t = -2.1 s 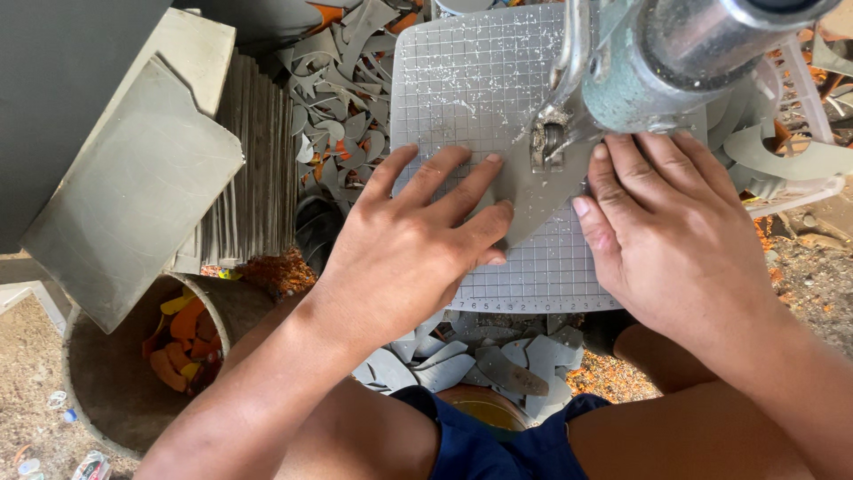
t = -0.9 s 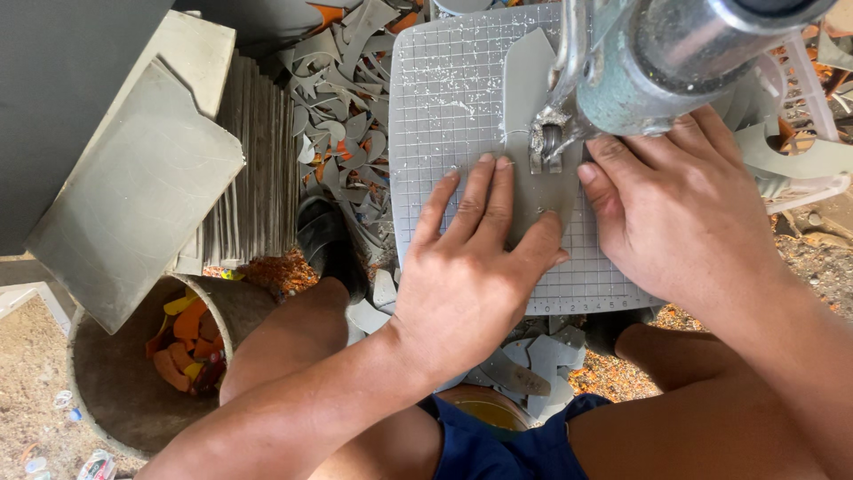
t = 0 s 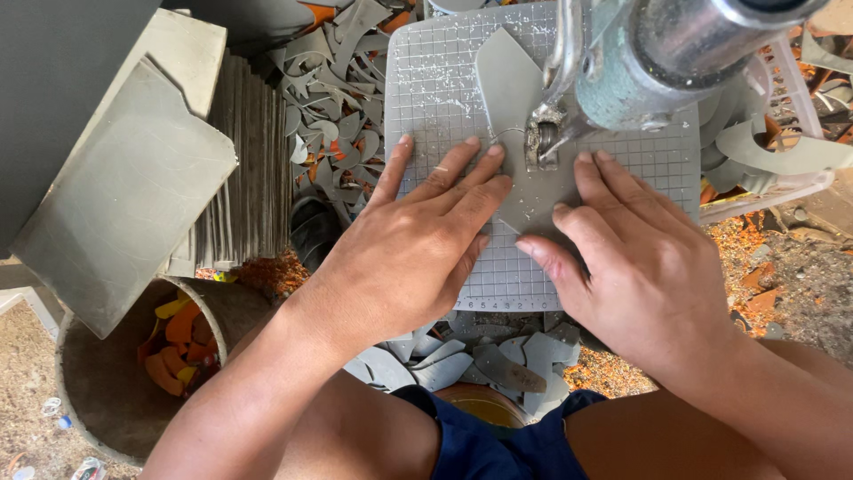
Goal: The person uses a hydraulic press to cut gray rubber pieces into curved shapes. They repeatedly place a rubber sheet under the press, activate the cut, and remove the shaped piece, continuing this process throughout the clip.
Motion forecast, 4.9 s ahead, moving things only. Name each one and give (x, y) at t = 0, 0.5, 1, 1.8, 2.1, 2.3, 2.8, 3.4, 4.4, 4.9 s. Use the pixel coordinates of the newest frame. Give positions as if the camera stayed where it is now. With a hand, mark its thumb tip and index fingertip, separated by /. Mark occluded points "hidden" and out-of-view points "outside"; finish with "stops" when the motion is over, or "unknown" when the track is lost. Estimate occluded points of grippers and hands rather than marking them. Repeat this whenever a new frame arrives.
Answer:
curved gray rubber piece: (525, 139) (521, 133) (518, 119) (514, 114) (511, 113) (510, 110) (503, 107) (497, 100) (491, 91) (491, 84)
left hand: (476, 240)/(500, 179) (476, 239)/(502, 172) (489, 240)/(510, 173) (493, 241)/(511, 174) (490, 240)/(508, 175) (491, 239)/(508, 175) (492, 239)/(513, 172) (495, 239)/(514, 169) (494, 236)/(506, 160) (457, 159)/(509, 96)
right hand: (531, 249)/(571, 218) (534, 239)/(575, 211) (550, 218)/(586, 199) (564, 198)/(602, 182) (571, 187)/(601, 176) (577, 182)/(600, 175) (577, 170)/(599, 164) (575, 153)/(601, 140) (602, 138)/(597, 135) (661, 80)/(683, 49)

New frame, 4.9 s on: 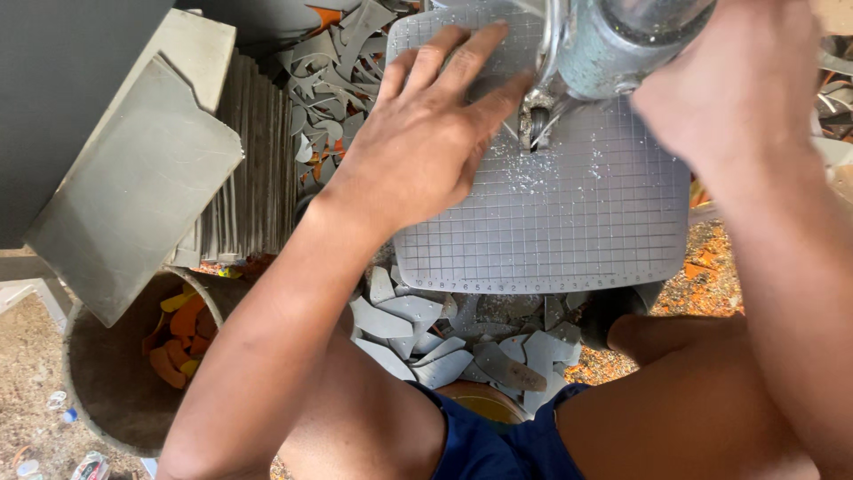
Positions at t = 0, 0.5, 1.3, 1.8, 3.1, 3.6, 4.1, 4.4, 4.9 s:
curved gray rubber piece: (500, 64) (355, 53) hidden hidden hidden hidden hidden hidden hidden
curved gray rubber piece: hidden hidden hidden hidden (566, 205) (580, 167) (574, 162) (571, 159) (563, 154)
left hand: (465, 138)/(517, 75) (365, 96)/(347, 29) (347, 146)/(327, 95) (361, 153)/(343, 106) (503, 272)/(477, 219) (527, 232)/(507, 176) (528, 222)/(505, 164) (519, 211)/(501, 151) (498, 182)/(483, 124)
right hand: (665, 66)/(687, 35) (671, 230)/(686, 228) (510, 310)/(496, 287) (519, 298)/(507, 279) (616, 257)/(607, 211) (638, 198)/(631, 139) (640, 184)/(631, 129) (634, 188)/(629, 134) (607, 200)/(625, 146)

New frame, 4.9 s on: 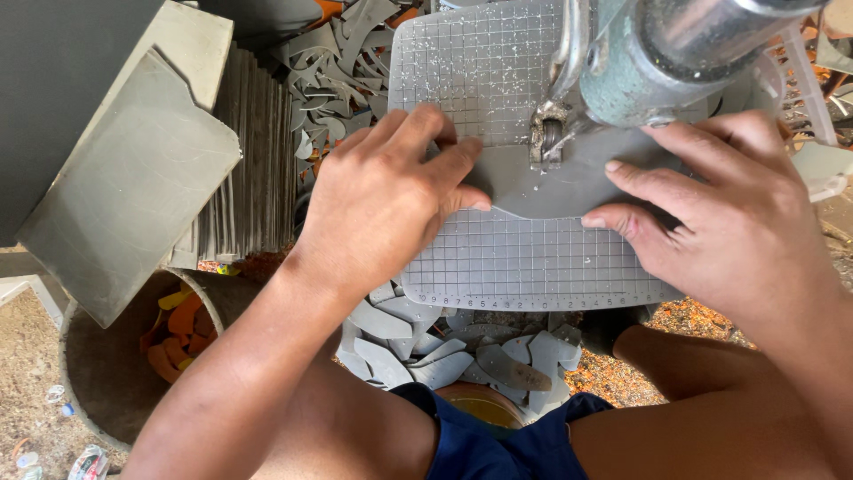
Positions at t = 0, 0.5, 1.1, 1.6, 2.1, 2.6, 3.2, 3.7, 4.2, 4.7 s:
curved gray rubber piece: (553, 179) (546, 175) (544, 167) (546, 169) (550, 161) (551, 157) (548, 156) (549, 155) (540, 155) (548, 153)
left hand: (485, 207)/(470, 147) (478, 180)/(451, 128) (478, 138)/(441, 90) (524, 256)/(485, 176) (530, 212)/(484, 127) (516, 186)/(493, 107) (507, 162)/(501, 91) (503, 146)/(507, 79) (521, 198)/(492, 176) (545, 231)/(507, 182)
right hand: (599, 225)/(617, 171) (581, 231)/(617, 184) (548, 227)/(611, 201) (618, 253)/(617, 203) (591, 263)/(604, 212) (565, 266)/(585, 218) (534, 263)/(568, 214) (524, 259)/(559, 212) (557, 244)/(572, 200) (580, 217)/(583, 181)

